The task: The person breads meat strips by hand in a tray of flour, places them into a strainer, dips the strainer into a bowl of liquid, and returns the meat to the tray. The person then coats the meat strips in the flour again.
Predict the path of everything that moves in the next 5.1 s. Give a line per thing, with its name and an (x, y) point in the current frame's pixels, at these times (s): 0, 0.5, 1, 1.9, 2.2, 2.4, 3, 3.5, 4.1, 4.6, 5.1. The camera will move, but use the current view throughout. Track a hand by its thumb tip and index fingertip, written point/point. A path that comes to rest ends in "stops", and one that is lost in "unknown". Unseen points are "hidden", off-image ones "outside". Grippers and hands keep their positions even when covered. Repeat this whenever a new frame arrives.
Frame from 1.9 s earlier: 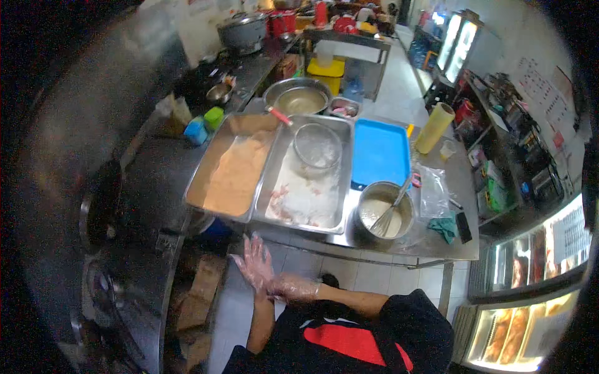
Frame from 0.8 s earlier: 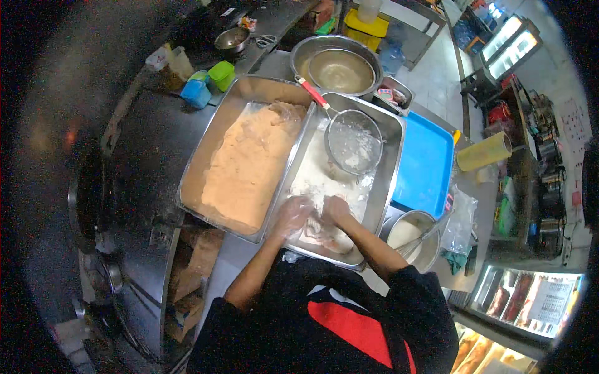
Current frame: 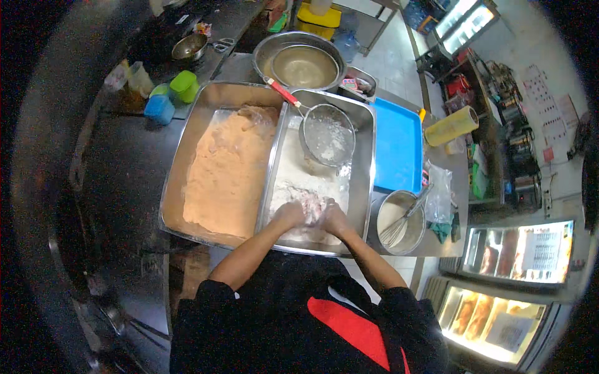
bunch of flour-coated meat strips: (310, 206) (304, 211) (310, 213) (305, 216) (307, 213) (302, 210) (306, 212) (316, 214) (309, 221) (307, 219) (304, 213)
left hand: (300, 215)/(297, 208) (298, 200)/(294, 197) (293, 219)/(286, 213) (295, 208)/(294, 204) (285, 222)/(283, 217) (294, 224)/(290, 222) (296, 200)/(296, 200) (306, 216)/(299, 207) (291, 228)/(289, 215) (297, 222)/(289, 218) (295, 221)/(293, 220)
right hand: (316, 222)/(325, 207) (307, 205)/(307, 199) (315, 223)/(325, 211) (309, 210)/(312, 207) (321, 229)/(325, 221) (312, 219)/(316, 214) (307, 203)/(307, 193) (304, 169)/(306, 157) (293, 192)/(292, 181) (314, 215)/(314, 201) (308, 223)/(317, 217)

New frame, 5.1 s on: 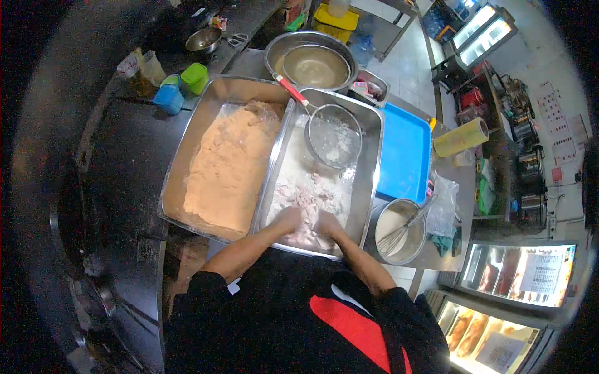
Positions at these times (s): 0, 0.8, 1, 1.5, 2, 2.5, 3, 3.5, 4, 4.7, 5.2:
bunch of flour-coated meat strips: (307, 213) (313, 213) (315, 213) (314, 209) (312, 207) (314, 207) (312, 205) (306, 210) (314, 206) (315, 202) (315, 200)
left hand: (297, 220)/(295, 219) (301, 211)/(292, 209) (310, 214)/(305, 202) (307, 203)/(310, 203) (305, 204)/(303, 200) (308, 209)/(306, 203) (307, 218)/(305, 213) (296, 223)/(291, 218) (294, 230)/(289, 225) (314, 217)/(310, 210) (309, 214)/(307, 210)
right hand: (310, 224)/(320, 219) (322, 216)/(325, 206) (325, 213)/(325, 205) (319, 214)/(323, 207) (318, 211)/(320, 211) (324, 209)/(326, 208) (325, 203)/(322, 203) (312, 224)/(312, 218) (321, 223)/(326, 217) (322, 219)/(328, 214) (324, 219)/(325, 213)

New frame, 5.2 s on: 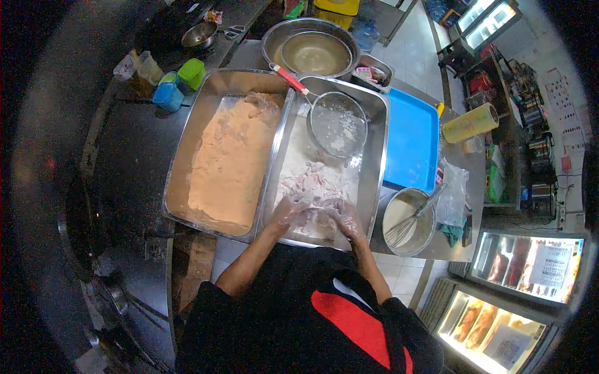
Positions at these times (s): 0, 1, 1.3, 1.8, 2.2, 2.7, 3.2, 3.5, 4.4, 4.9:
bunch of flour-coated meat strips: (316, 192) (315, 199) (314, 198) (313, 200) (314, 201) (317, 196) (312, 213) (311, 215) (321, 199) (316, 201)
left hand: (311, 206)/(310, 202) (312, 200)/(308, 196) (309, 201)/(306, 196) (306, 202)/(298, 196) (305, 212)/(296, 207) (299, 200)/(303, 186) (302, 207)/(304, 198) (303, 212)/(296, 208) (311, 207)/(298, 203) (304, 211)/(297, 206)
right hand: (327, 211)/(328, 205) (322, 202)/(326, 204) (326, 201)/(329, 200) (328, 196)/(332, 192) (313, 212)/(317, 203) (310, 214)/(308, 206) (311, 217)/(313, 206) (323, 222)/(325, 210) (324, 212)/(333, 199) (318, 219)/(324, 204)

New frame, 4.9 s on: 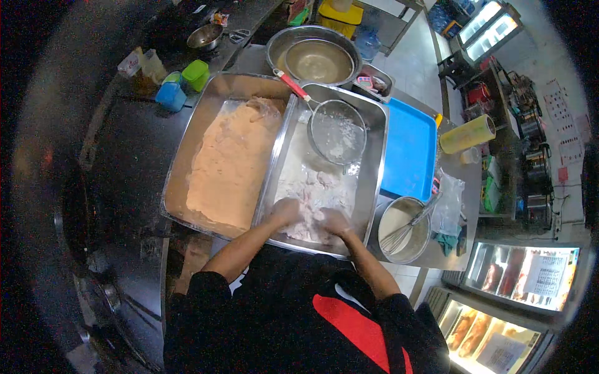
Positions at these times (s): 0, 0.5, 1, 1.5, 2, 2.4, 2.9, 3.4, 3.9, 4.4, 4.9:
left hand: (301, 216)/(293, 211) (301, 206)/(298, 203) (306, 210)/(306, 199) (304, 209)/(303, 207) (308, 211)/(308, 204) (308, 205)/(308, 203) (295, 215)/(291, 210) (295, 227)/(292, 221) (303, 212)/(298, 209) (314, 212)/(313, 202) (301, 203)/(301, 200)
right hand: (314, 224)/(321, 209) (315, 208)/(316, 200) (316, 211)/(316, 207) (313, 210)/(313, 208) (322, 207)/(324, 204) (321, 209)/(319, 207) (306, 213)/(311, 204) (316, 231)/(327, 222) (325, 213)/(326, 209) (319, 214)/(324, 208) (324, 211)/(329, 205)

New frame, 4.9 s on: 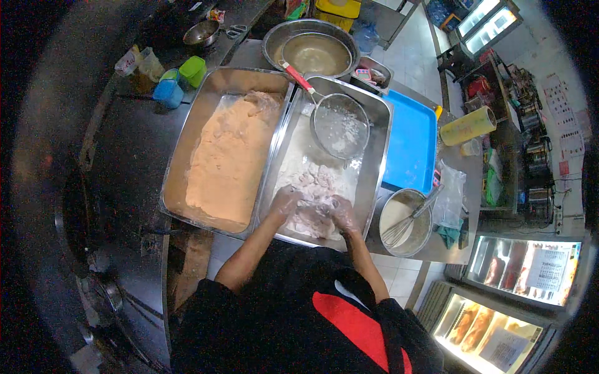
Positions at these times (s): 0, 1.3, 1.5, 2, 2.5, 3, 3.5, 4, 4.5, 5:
bunch of flour-coated meat strips: (315, 195) (314, 200) (310, 198) (311, 202) (316, 208) (316, 214) (316, 208) (313, 204) stops
left hand: (301, 197)/(301, 194) (296, 201)/(291, 198) (307, 215)/(302, 208) (303, 203)/(295, 193) (301, 209)/(294, 203) (300, 224)/(306, 204) (309, 216)/(299, 208) (300, 216)/(297, 214) (300, 227)/(298, 220) (301, 203)/(305, 188)
right hand: (325, 205)/(329, 199) (325, 206)/(333, 201) (314, 218)/(322, 206) (320, 198)/(325, 186) (323, 198)/(329, 189) (318, 223)/(323, 207) (324, 208)/(337, 200) (313, 220)/(322, 209) (315, 223)/(320, 217) (310, 211)/(318, 192)

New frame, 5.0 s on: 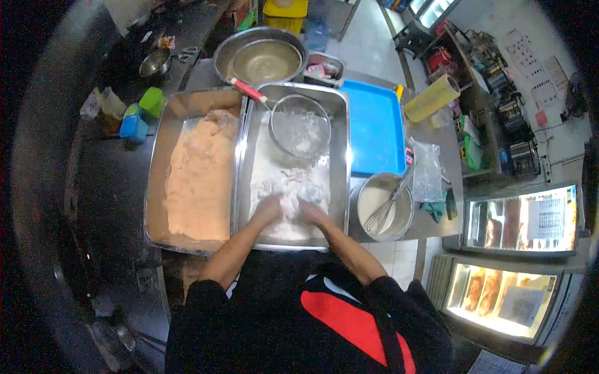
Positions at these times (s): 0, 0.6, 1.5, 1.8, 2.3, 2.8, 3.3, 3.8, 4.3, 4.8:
left hand: (280, 208)/(281, 193) (283, 211)/(280, 205) (278, 205)/(280, 197) (277, 207)/(271, 196) (286, 216)/(279, 213) (292, 220)/(290, 215) (280, 206)/(281, 205) (289, 209)/(285, 207) (279, 207)/(276, 205) (275, 209)/(272, 205)
right hand: (291, 215)/(295, 194) (305, 211)/(315, 202) (306, 195)/(309, 196) (303, 203)/(308, 196) (295, 221)/(303, 213) (297, 211)/(299, 210) (303, 207)/(304, 204) (299, 204)/(299, 199) (299, 205)/(300, 204) (293, 204)/(294, 200)

